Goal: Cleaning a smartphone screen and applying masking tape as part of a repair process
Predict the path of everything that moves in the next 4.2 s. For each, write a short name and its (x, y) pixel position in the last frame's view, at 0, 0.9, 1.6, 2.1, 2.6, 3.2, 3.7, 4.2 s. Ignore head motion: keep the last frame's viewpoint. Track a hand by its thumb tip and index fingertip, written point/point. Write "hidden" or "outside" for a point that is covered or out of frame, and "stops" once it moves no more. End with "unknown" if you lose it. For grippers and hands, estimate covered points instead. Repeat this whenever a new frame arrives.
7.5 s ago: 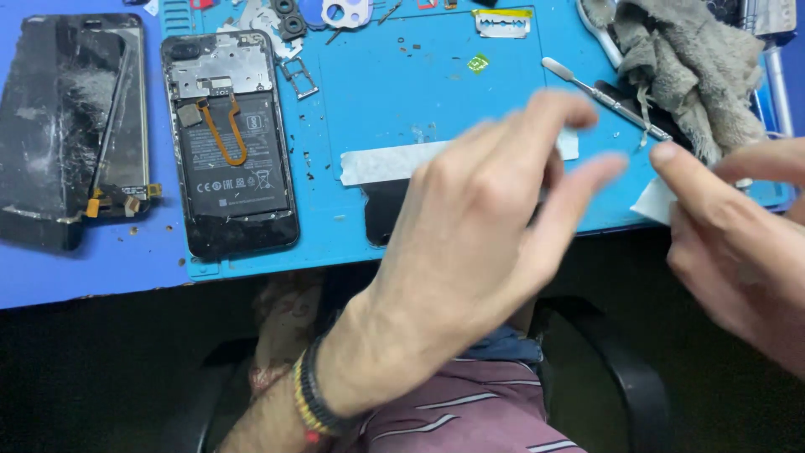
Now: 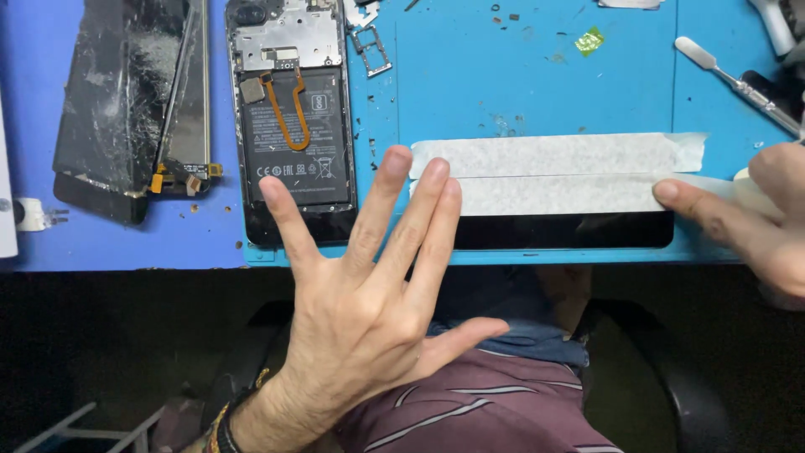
roll of masking tape: (777, 201) outside hidden hidden hidden hidden outside outside
left hand: (524, 325)/(454, 185) (673, 315)/(652, 160) (647, 222)/(679, 159) (640, 227)/(678, 163) (686, 301)/(665, 172) (627, 180)/(672, 173) (633, 193)/(665, 172) (672, 175)/(676, 188)
right hand: (741, 211)/(672, 161) (709, 241)/(698, 164) (720, 194)/(772, 221) (750, 181)/(775, 191) (741, 176)/(779, 211) (754, 187)/(761, 200) (741, 187)/(730, 214) outside/(781, 303)

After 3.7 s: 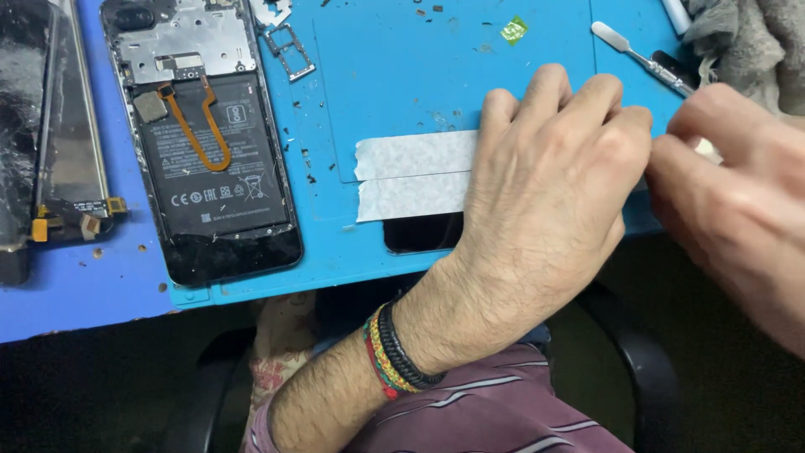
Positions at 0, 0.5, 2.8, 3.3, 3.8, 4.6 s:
roll of masking tape: (748, 170) (786, 235) hidden hidden (693, 186) (690, 184)
left hand: (586, 177)/(615, 153) (621, 155)/(627, 168) (370, 230)/(350, 270) (380, 229)/(355, 263) (375, 225)/(346, 274) (375, 221)/(345, 270)
right hand: (677, 159)/(671, 186) (748, 313)/(717, 260) unknown

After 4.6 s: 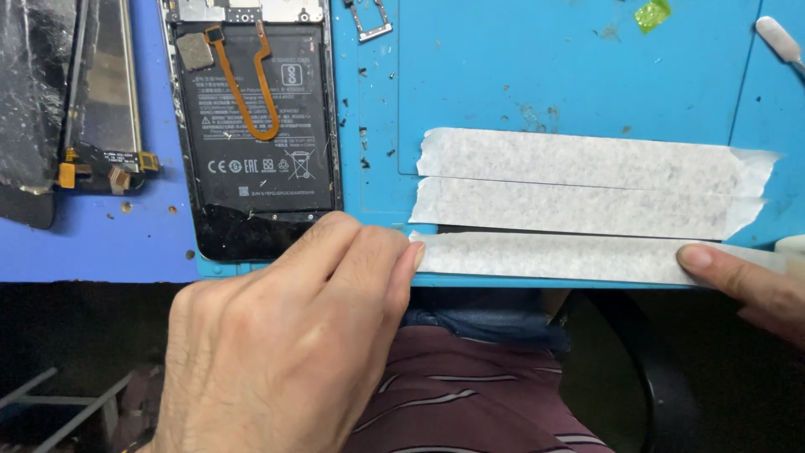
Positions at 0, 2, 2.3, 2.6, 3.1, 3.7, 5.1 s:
roll of masking tape: (795, 252) (787, 246) (789, 242) (799, 246) outside hidden outside
left hand: (406, 233)/(364, 284) (359, 228)/(361, 294) (370, 207)/(359, 297) (364, 234)/(366, 322) (474, 410)/(451, 319) (649, 448)/(653, 275) (672, 399)/(713, 274)
right hand: (608, 188)/(673, 195) (678, 243)/(700, 220) (677, 232)/(732, 218) (683, 236)/(773, 223) (730, 291)/(671, 244) (709, 291)/(655, 235) (720, 332)/(740, 252)

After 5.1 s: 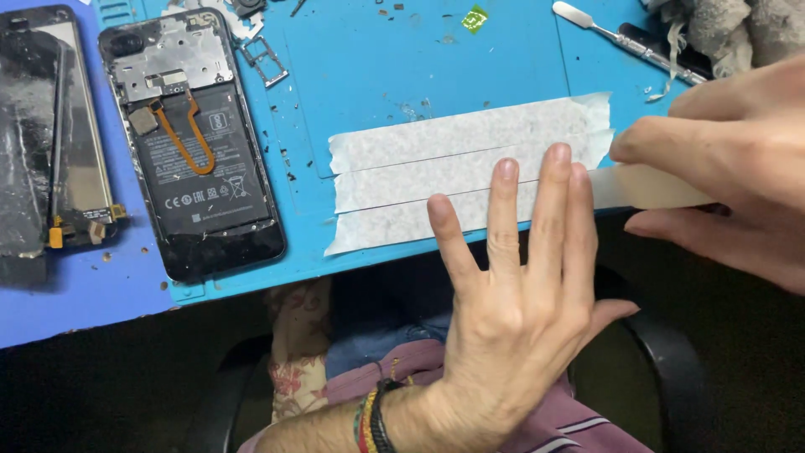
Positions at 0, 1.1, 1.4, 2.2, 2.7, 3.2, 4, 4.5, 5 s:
black smartphone screen panel: (468, 174) (468, 174) (468, 174) (468, 174) (468, 174) (468, 174) (468, 174) (468, 174) (501, 146)
roll of masking tape: (698, 176) (747, 142) (749, 146) (755, 156) (767, 132) (770, 318) outside hidden hidden
left hand: (621, 303)/(581, 168) (568, 234)/(594, 164) (572, 239)/(598, 167) (600, 166)/(594, 163) (609, 161)/(586, 171) (608, 162)/(610, 166) (661, 381)/(627, 336) (561, 362)/(561, 357) (561, 219)/(574, 62)
right hand: (624, 224)/(617, 157) (664, 166)/(658, 163) (653, 145)/(704, 180) (653, 166)/(641, 168) (692, 170)/(655, 176) (710, 358)/(650, 314) outside unknown

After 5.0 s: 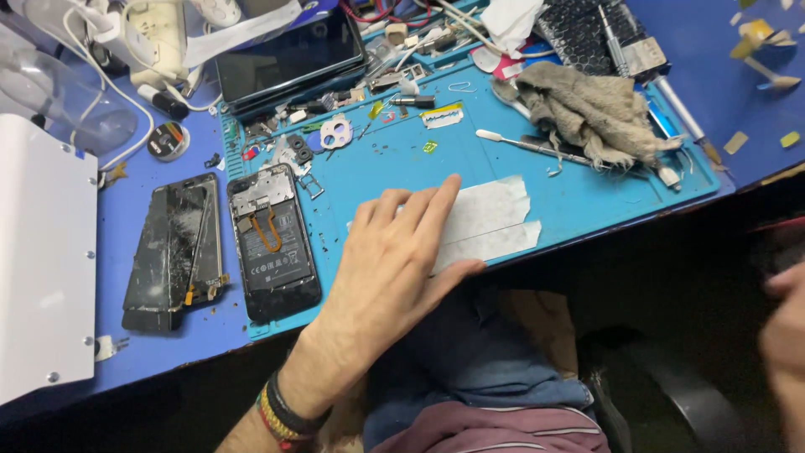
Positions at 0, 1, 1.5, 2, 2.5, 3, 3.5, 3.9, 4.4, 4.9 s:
black smartphone screen panel: (447, 229) (395, 215) (406, 258) (416, 266) (416, 260) (430, 257) (421, 261) (423, 261) (427, 257) (429, 252)
grey cleaning rag: (589, 113) (589, 113) (558, 109) outside (581, 53) stops
small metal scissors: hidden hidden hidden (581, 114) (581, 114) (608, 118) (698, 83) (535, 161) (495, 196) hidden
left hand: (477, 267)/(450, 182) (375, 148)/(373, 130) (370, 183)/(389, 154) (371, 188)/(406, 169) (375, 187)/(409, 169) (394, 199)/(407, 164) (387, 204)/(396, 172) (398, 205)/(406, 179) (404, 204)/(412, 193) (412, 207)/(408, 209)

